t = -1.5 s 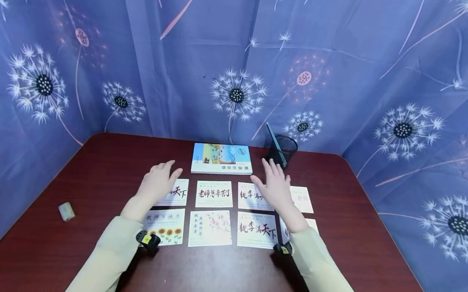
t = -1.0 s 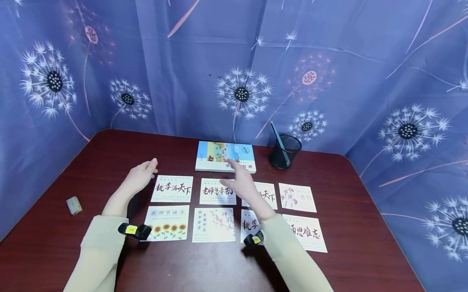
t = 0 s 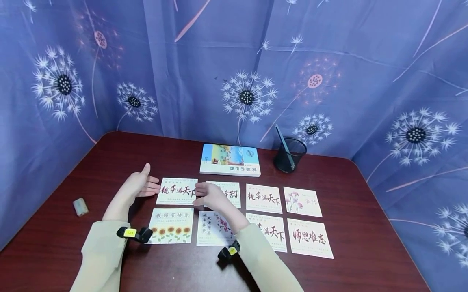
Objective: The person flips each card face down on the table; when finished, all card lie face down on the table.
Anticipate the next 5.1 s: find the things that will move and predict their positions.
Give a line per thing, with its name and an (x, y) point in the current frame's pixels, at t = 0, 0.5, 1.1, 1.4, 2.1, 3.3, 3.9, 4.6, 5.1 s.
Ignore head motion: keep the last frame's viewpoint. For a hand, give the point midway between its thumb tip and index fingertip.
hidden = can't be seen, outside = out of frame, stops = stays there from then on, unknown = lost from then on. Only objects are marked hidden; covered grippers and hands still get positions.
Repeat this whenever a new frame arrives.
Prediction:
white card with red calligraphy 桃李满天下: (177, 191) (177, 191) (177, 190) (176, 189) (176, 187) (173, 173) (175, 175) (180, 187) (180, 189)
left hand: (156, 173) (152, 174) (153, 173) (157, 173) (167, 175) (161, 158) (165, 159) (171, 169) (171, 172)
right hand: (195, 194) (195, 195) (195, 195) (195, 195) (195, 192) (172, 168) (184, 169) (197, 184) (201, 184)

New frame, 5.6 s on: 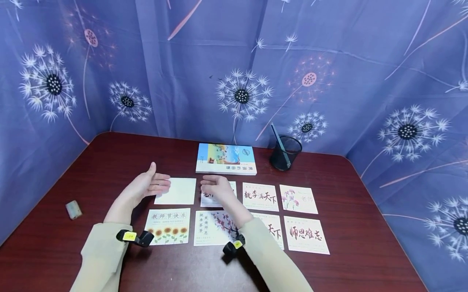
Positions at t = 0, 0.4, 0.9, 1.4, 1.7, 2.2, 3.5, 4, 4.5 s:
white card with red calligraphy 老师您辛苦了: (219, 194) (219, 194) (219, 194) (219, 194) (219, 194) (219, 193) (219, 188) (220, 183) (219, 182)
left hand: (166, 170) (187, 172) (193, 175) unknown
right hand: (205, 181) (229, 180) (240, 189) (239, 192) (239, 192) (238, 192) (215, 178) (222, 169) (229, 175)

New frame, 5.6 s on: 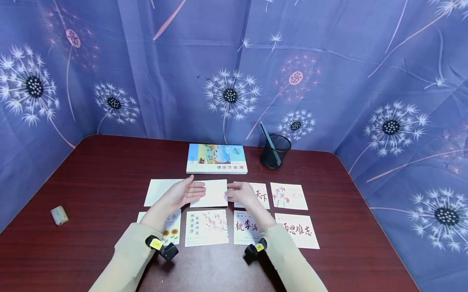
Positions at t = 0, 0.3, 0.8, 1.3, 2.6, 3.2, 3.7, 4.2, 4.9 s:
left hand: (201, 180) (201, 180) (209, 177) (230, 179) (230, 182) (229, 181) (231, 181) (234, 183) (235, 182)
right hand: (228, 189) (231, 188) (239, 186) (264, 185) (270, 192) (270, 191) (270, 191) (269, 192) (257, 187)

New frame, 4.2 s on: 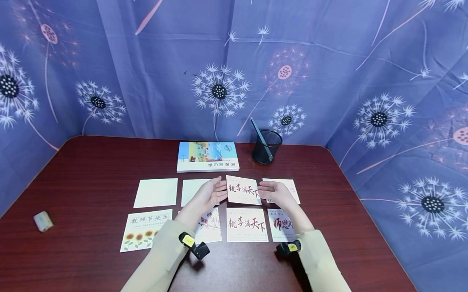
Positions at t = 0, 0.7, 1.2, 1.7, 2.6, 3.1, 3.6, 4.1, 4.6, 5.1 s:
left hand: (226, 180) (227, 179) (228, 178) (231, 169) (233, 172) (232, 180) (231, 182) (231, 181) (247, 177) (260, 180)
right hand: (261, 188) (249, 184) (241, 183) (243, 173) (256, 178) (260, 184) (263, 187) (267, 187) (286, 183) (297, 185)

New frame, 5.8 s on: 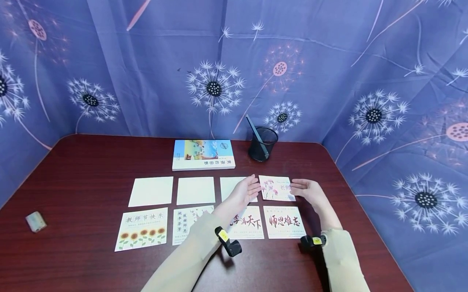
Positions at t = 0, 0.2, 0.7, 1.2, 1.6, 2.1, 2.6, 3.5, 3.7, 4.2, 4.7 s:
card with pink flowers: (277, 188) (278, 188) (277, 188) (276, 188) (275, 187) (276, 186) (276, 182) (277, 177) (276, 179) (277, 184) (277, 186)
right hand: (293, 185) (293, 185) (292, 185) (292, 184) (282, 181) (274, 181) (277, 173) (286, 170) (290, 171) (295, 179) (296, 183)

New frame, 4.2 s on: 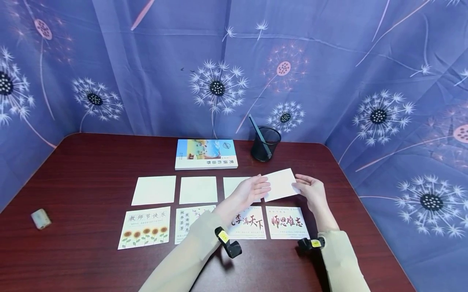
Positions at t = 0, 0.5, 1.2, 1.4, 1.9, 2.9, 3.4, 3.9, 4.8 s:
left hand: (267, 177) (265, 184) (265, 185) (265, 184) (252, 182) (148, 182) (132, 190) (120, 199) (121, 203)
right hand: (298, 179) (299, 183) (301, 185) (301, 184) (285, 177) (186, 202) (175, 211) (169, 217) (168, 220)

